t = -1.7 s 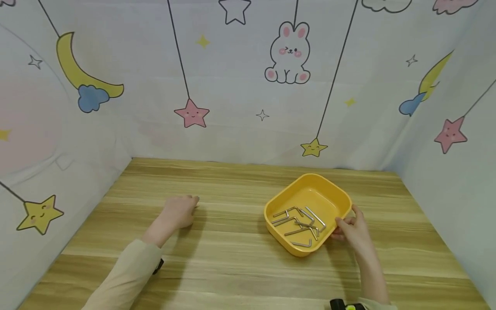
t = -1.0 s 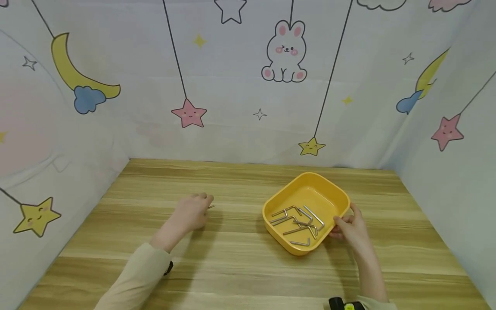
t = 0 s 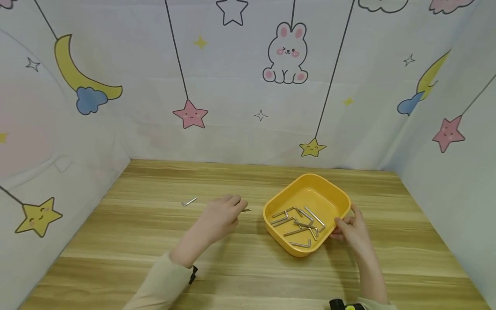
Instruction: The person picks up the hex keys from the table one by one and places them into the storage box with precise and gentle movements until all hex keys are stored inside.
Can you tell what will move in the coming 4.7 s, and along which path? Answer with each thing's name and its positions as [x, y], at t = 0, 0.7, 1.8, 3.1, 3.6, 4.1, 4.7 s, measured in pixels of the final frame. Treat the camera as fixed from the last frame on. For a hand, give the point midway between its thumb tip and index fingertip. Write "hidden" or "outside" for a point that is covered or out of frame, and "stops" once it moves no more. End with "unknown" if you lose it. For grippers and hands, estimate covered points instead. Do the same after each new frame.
silver hex key: [246, 210] [277, 215] hidden [299, 241] stops
left hand: [234, 210] [265, 214] [291, 224] [287, 217] [276, 213] [261, 210] [239, 212]

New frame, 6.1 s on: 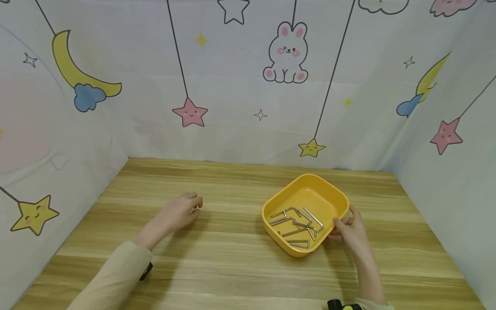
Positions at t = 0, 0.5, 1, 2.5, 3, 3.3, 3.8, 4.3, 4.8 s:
silver hex key: [189, 200] [189, 200] [190, 200] [192, 202] [196, 204] [200, 205] [206, 207] [212, 210] [222, 211]
left hand: [197, 209] [188, 204] [186, 201] [188, 202] [190, 203] [194, 205] [198, 206] [207, 209] [217, 210]

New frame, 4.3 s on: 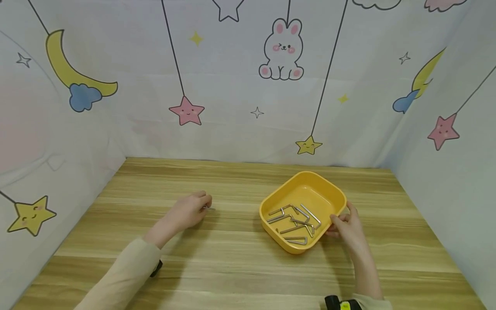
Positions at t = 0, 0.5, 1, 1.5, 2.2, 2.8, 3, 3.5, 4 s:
silver hex key: [209, 208] [219, 209] [230, 208] [246, 210] [271, 211] [284, 215] [283, 217] [282, 223] [281, 228]
left hand: [205, 208] [214, 209] [224, 210] [240, 210] [269, 211] [281, 215] stops

